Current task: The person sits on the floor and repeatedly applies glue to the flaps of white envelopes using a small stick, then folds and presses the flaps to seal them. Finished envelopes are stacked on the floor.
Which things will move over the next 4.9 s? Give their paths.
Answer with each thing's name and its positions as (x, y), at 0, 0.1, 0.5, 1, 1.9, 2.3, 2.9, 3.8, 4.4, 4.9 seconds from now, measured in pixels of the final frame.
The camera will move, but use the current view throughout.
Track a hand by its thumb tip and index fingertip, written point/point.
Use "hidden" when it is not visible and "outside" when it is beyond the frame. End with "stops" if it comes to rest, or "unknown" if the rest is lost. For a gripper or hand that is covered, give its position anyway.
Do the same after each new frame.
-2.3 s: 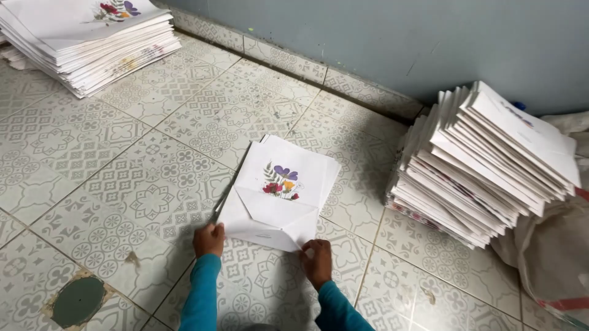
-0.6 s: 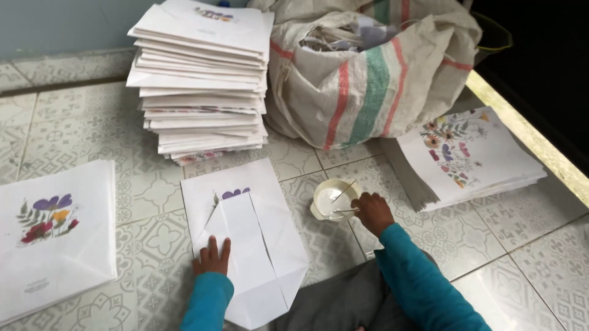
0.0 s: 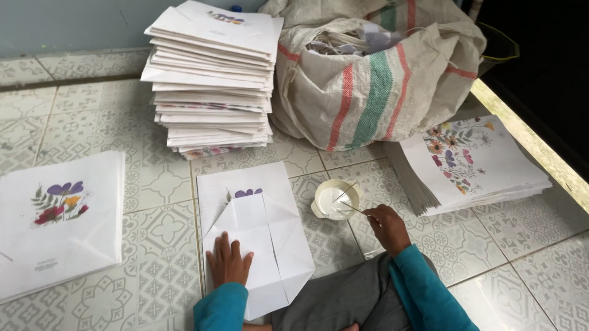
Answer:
thin glue stick: (355, 210) (351, 217) (312, 210) (237, 221) (223, 231) (221, 235) (221, 236) (230, 225) (244, 212) (272, 195)
left hand: (250, 254)/(237, 244) (250, 251)/(237, 241) (251, 254)/(233, 235) (247, 256)/(230, 236) (238, 251)/(220, 238) (238, 251)/(220, 238) (237, 249)/(220, 239) (238, 249)/(220, 241) (238, 250)/(226, 234) (232, 251)/(226, 233)
right hand: (370, 220)/(365, 214) (370, 227)/(363, 222) (320, 216)/(317, 210) (257, 229)/(256, 224) (247, 237)/(244, 232) (245, 241)/(241, 236) (246, 242)/(242, 237) (252, 233)/(248, 228) (262, 217)/(260, 212) (290, 187)/(286, 187)

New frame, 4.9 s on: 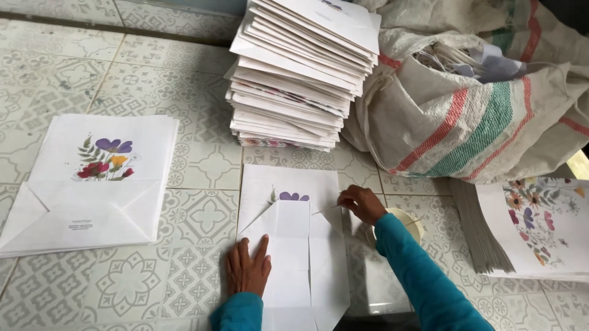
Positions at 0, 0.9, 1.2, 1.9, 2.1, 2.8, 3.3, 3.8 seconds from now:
thin glue stick: (326, 210) (325, 210) (331, 216) (399, 236) (406, 231) (421, 244) (344, 210) (332, 217)
right hand: (344, 204)/(339, 203) (339, 202)/(334, 202) (343, 204)/(343, 205) (415, 236)/(411, 234) (430, 237)/(426, 234) (446, 252)/(438, 247) (362, 203)/(358, 203) (347, 207)/(342, 206)

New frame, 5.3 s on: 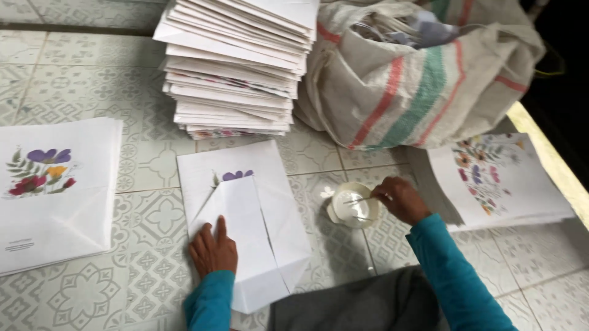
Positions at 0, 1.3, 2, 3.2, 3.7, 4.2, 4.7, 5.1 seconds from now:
white paper bag with flower print: (243, 222) (253, 227) (252, 229) (254, 228) (250, 225) (251, 223) (255, 227) (257, 226)
thin glue stick: (360, 200) (329, 279) (325, 274) (323, 296) (370, 227) (378, 231) (316, 313) (304, 317)
left hand: (224, 239)/(222, 218) (294, 305)/(295, 302) (293, 308)/(296, 302) (294, 307)/(296, 299) (257, 306)/(267, 296) (272, 305)/(271, 293) (279, 312)/(277, 296) (277, 309)/(279, 294)
right hand: (378, 197)/(375, 196) (348, 289)/(342, 282) (348, 283)/(339, 278) (348, 303)/(337, 299) (389, 231)/(382, 229) (394, 247)/(391, 238) outside/(329, 323) outside/(318, 329)

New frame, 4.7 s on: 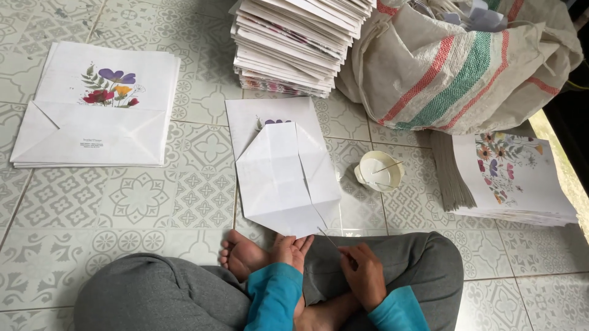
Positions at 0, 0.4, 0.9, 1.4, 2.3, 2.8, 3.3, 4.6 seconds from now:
thin glue stick: (330, 241) (319, 243) (313, 245) (320, 240) (383, 190) (394, 199) (284, 207) (298, 223)
left hand: (295, 241)/(294, 229) (293, 240)/(295, 230) (290, 235)/(300, 229) (292, 237)/(301, 231) (289, 237)/(287, 227) (297, 239)/(286, 220) (292, 246)/(267, 224) (291, 247)/(266, 225)
right hand: (343, 258)/(340, 250) (332, 261)/(330, 253) (326, 264)/(322, 255) (333, 261)/(330, 253) (397, 198)/(392, 195) (407, 211)/(404, 205) (303, 201)/(296, 201) (310, 209)/(305, 211)

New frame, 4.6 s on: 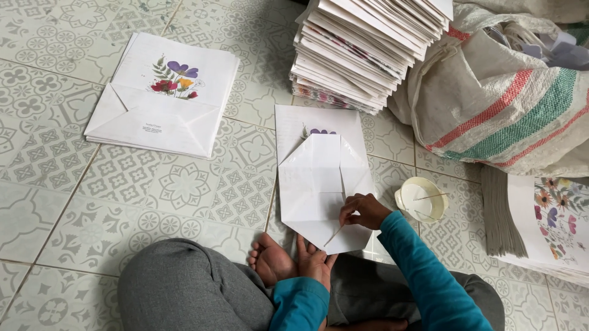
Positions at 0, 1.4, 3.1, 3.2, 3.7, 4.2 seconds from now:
white paper bag with flower print: (324, 178) (334, 177) (391, 106) (434, 8) outside outside
thin glue stick: (333, 235) (444, 219) stops
left hand: (325, 259)/(301, 232) (293, 182)/(308, 154) (314, 140)/(300, 108) (328, 80)/(321, 33) outside (215, 74)/(197, 57)
right hand: (347, 224)/(343, 225) (359, 270)/(348, 255) (439, 139)/(453, 116) (491, 58)/(507, 33) (411, 4)/(424, 8) (378, 52)/(382, 23)

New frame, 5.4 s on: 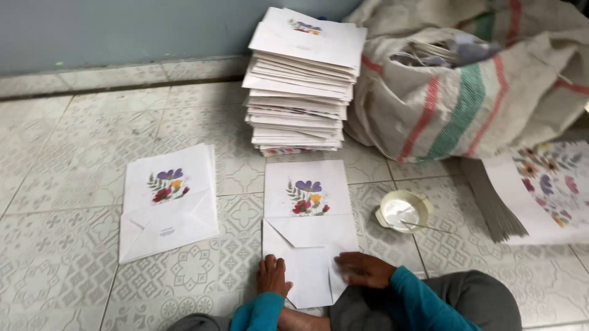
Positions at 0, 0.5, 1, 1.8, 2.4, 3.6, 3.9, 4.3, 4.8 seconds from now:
white paper bag with flower print: (308, 232) (310, 232) (307, 228) (304, 225) (304, 227) (301, 220) stops
thin glue stick: (427, 227) (427, 227) (427, 227) (414, 219) (417, 230) (328, 191) (330, 189) (331, 193) (333, 194)
left hand: (286, 282)/(282, 268) (291, 286)/(286, 236) (281, 245)/(287, 230) (277, 263)/(283, 225) (271, 247)/(284, 229) stops
right hand: (349, 278)/(339, 266) (328, 261)/(322, 212) (345, 234)/(338, 215) (435, 234)/(429, 226) (439, 241)/(431, 234) (341, 181)/(339, 181) (343, 180)/(340, 180) (343, 183)/(341, 184) (347, 185)/(345, 185)

